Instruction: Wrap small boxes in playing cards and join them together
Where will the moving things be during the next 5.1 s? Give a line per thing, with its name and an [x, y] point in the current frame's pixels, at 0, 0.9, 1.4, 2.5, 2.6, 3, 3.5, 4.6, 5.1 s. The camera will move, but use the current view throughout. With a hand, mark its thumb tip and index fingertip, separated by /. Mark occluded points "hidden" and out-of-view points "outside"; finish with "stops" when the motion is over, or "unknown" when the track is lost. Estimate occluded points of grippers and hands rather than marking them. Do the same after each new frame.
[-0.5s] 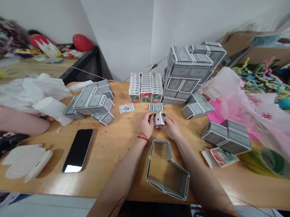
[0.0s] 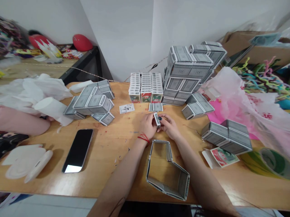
folded playing cards with red diamond: [157, 119] [162, 121] [161, 120] [164, 113] [165, 113] [167, 116] [165, 117] [161, 119] [161, 119]
left hand: [155, 122]/[157, 115] [154, 119]/[157, 117] [151, 117]/[153, 115] [152, 117]/[152, 113] [152, 117]/[153, 114] [161, 123]/[158, 121] [163, 126]/[159, 124] [160, 126]/[159, 114] [160, 126]/[159, 113]
right hand: [161, 119]/[160, 117] [165, 118]/[159, 118] [167, 117]/[158, 118] [175, 113]/[171, 110] [177, 112]/[172, 110] [173, 114]/[168, 110] [168, 115]/[165, 111] [164, 118]/[163, 111] [163, 118]/[163, 111]

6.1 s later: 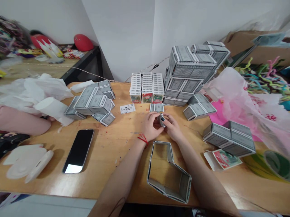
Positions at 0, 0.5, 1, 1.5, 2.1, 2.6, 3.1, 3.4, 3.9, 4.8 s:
left hand: [162, 127]/[161, 115] [165, 128]/[162, 116] [167, 129]/[163, 116] [168, 130]/[165, 116] [156, 116]/[157, 113] [158, 120]/[160, 116] [162, 125]/[161, 115] [163, 126]/[161, 115] [160, 126]/[159, 114] [157, 125]/[159, 114]
right hand: [164, 120]/[162, 114] [164, 120]/[164, 114] [164, 120]/[166, 114] [165, 119]/[164, 114] [162, 122]/[166, 112] [159, 124]/[165, 112] [166, 119]/[167, 111] [167, 119]/[167, 110] [165, 119]/[162, 113] [164, 120]/[161, 120]

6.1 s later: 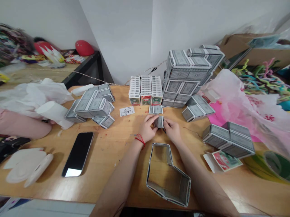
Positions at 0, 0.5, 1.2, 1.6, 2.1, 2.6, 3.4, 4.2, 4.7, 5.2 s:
folded playing cards with red diamond: [159, 122] [157, 119] [158, 119] [157, 123] [158, 123] [157, 124] [158, 120] [164, 111] [164, 113] [162, 112]
joker playing card: [127, 111] [127, 111] [127, 111] [127, 111] [127, 111] [127, 111] [127, 111] [137, 115] [138, 115] [136, 111]
left hand: [156, 127]/[160, 117] [155, 125]/[156, 113] [160, 125]/[157, 114] [159, 122]/[157, 123] [154, 120]/[155, 123] [152, 120]/[154, 121] [145, 116]/[146, 120] [145, 119]/[143, 113] [144, 119]/[136, 111] [134, 114]/[134, 110]
right hand: [163, 121]/[159, 121] [159, 124]/[157, 124] [162, 121]/[161, 120] [161, 122]/[161, 124] [157, 126]/[159, 123] [159, 123]/[158, 124] [162, 120]/[161, 121] [170, 117]/[170, 118] [169, 118]/[169, 119] [168, 118]/[167, 120]

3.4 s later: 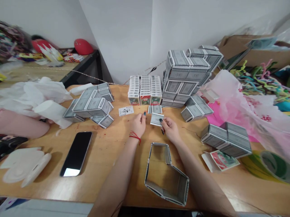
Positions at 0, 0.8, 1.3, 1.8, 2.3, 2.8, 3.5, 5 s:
folded playing cards with red diamond: [157, 120] [164, 111] [163, 112] [161, 112] [158, 114] [159, 113] [159, 113] hidden
joker playing card: [126, 110] [137, 114] [137, 115] [135, 111] [143, 114] [144, 113] [143, 113] [155, 119]
left hand: [144, 116]/[145, 120] [144, 118]/[142, 113] [143, 118]/[136, 111] [133, 114]/[133, 109] [133, 113]/[133, 110] [135, 113]/[135, 111] [133, 112]/[133, 111] [145, 114]/[145, 109]
right hand: [161, 120]/[160, 121] [169, 117]/[169, 118] [168, 118]/[168, 119] [167, 118]/[166, 120] [164, 118]/[163, 120] [164, 118]/[163, 120] [164, 118]/[163, 120] [160, 124]/[160, 116]

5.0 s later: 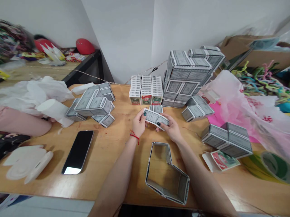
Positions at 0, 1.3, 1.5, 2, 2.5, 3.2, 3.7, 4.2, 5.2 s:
left hand: [146, 113]/[146, 109] [148, 114]/[148, 109] [148, 114]/[148, 109] [150, 116]/[149, 109] [152, 118]/[151, 110] [154, 119]/[153, 112] stops

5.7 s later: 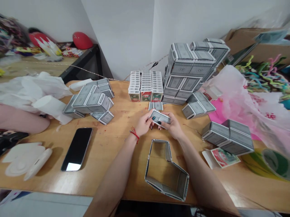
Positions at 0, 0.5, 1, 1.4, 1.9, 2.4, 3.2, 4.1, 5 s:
joker playing card: [160, 118] [157, 118] [157, 121] [157, 122] [158, 122] [158, 121] [171, 114] [165, 114] [160, 115]
grey patterned folded card piece: [155, 105] [155, 105] [155, 105] [155, 105] [155, 105] [155, 105] [155, 105] [154, 109] [147, 110]
left hand: [155, 118]/[154, 109] [152, 115]/[153, 114] [152, 115]/[151, 119] [152, 115]/[151, 120] [153, 116]/[152, 120] [157, 121]/[155, 119] [151, 115]/[152, 112] [149, 107]/[149, 111] [147, 108]/[148, 109]
right hand: [161, 123]/[162, 115] [155, 125]/[159, 113] [154, 127]/[156, 116] [154, 128]/[157, 117] [155, 128]/[157, 118] [158, 123]/[159, 117] [176, 114]/[176, 113] [168, 113]/[167, 112] [163, 114]/[163, 112]

